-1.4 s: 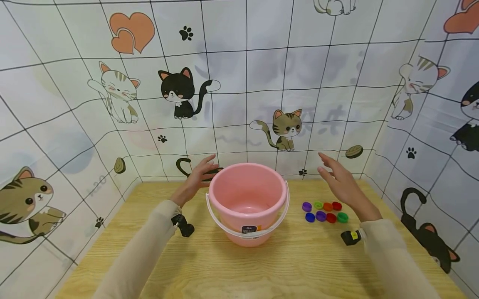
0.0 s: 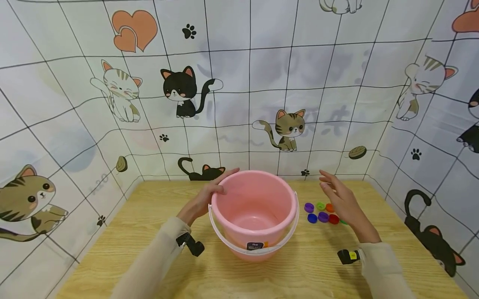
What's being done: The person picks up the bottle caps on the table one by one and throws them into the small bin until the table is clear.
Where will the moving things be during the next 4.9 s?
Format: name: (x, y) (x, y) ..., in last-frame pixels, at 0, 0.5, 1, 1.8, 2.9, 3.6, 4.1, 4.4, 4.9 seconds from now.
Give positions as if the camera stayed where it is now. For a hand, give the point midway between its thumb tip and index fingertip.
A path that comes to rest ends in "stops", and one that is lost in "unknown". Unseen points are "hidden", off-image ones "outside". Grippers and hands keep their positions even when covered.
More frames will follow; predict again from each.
pink plastic bucket: (254, 214) (254, 223) (255, 226) stops
green bottle cap: (344, 222) (344, 222) (344, 222) (344, 218) (344, 217) (343, 211) (342, 206) (339, 202) (336, 198)
left hand: (234, 181) (234, 188) (232, 188) (235, 197) (235, 192) (235, 195) stops
right hand: (324, 178) (331, 178) (344, 197) (347, 215) (348, 216) (347, 211) (344, 207) (342, 203) (339, 199)

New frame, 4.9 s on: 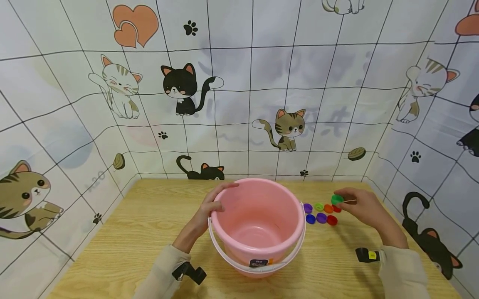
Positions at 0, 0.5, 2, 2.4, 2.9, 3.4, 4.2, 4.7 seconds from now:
green bottle cap: (337, 199) (333, 197) (322, 191) (314, 192) (308, 192) (300, 194) (278, 186) (271, 180)
right hand: (338, 200) (334, 196) (324, 192) (316, 195) (310, 195) (303, 196) (279, 190) (272, 183)

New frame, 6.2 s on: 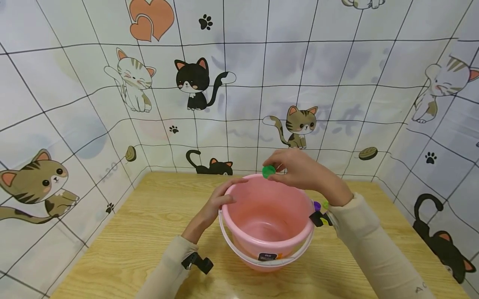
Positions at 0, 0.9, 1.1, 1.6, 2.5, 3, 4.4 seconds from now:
green bottle cap: (269, 171) (270, 174) (269, 175) (269, 177) (269, 178) (268, 230) hidden
right hand: (269, 174) (270, 176) (269, 177) (269, 180) (270, 181) (273, 180) (330, 194)

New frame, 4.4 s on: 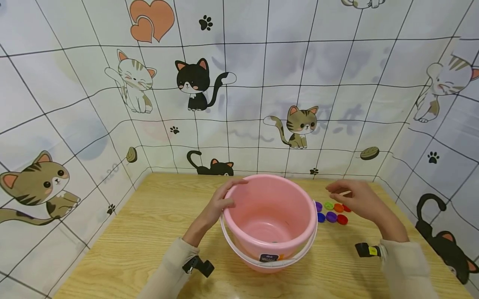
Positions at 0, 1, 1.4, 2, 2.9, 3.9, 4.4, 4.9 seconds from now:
right hand: (332, 194) (338, 206) (342, 211) (343, 214) stops

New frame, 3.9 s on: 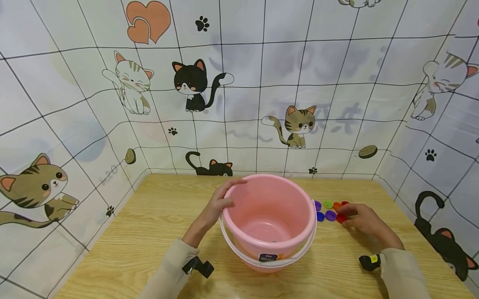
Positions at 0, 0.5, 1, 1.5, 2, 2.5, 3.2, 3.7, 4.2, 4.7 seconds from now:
red bottle cap: (341, 218) (341, 217) (340, 214) (339, 208) (339, 206) (338, 203) (338, 198) (336, 196) (333, 195) (324, 195)
right hand: (343, 218) (344, 217) (342, 215) (340, 210) (340, 208) (338, 205) (339, 199) (338, 197) (334, 196) (325, 198)

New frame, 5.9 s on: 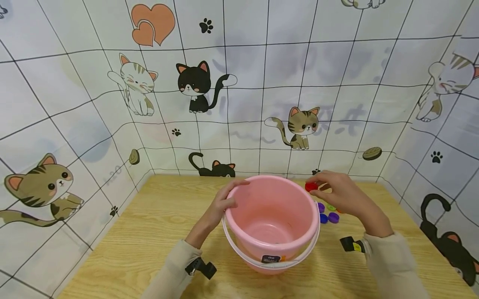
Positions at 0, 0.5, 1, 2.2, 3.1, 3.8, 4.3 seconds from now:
red bottle cap: (311, 187) (308, 182) (302, 180) (290, 171) (280, 169) (273, 173) (274, 172)
right hand: (311, 190) (308, 185) (303, 183) (291, 174) (281, 172) (275, 175) (275, 175)

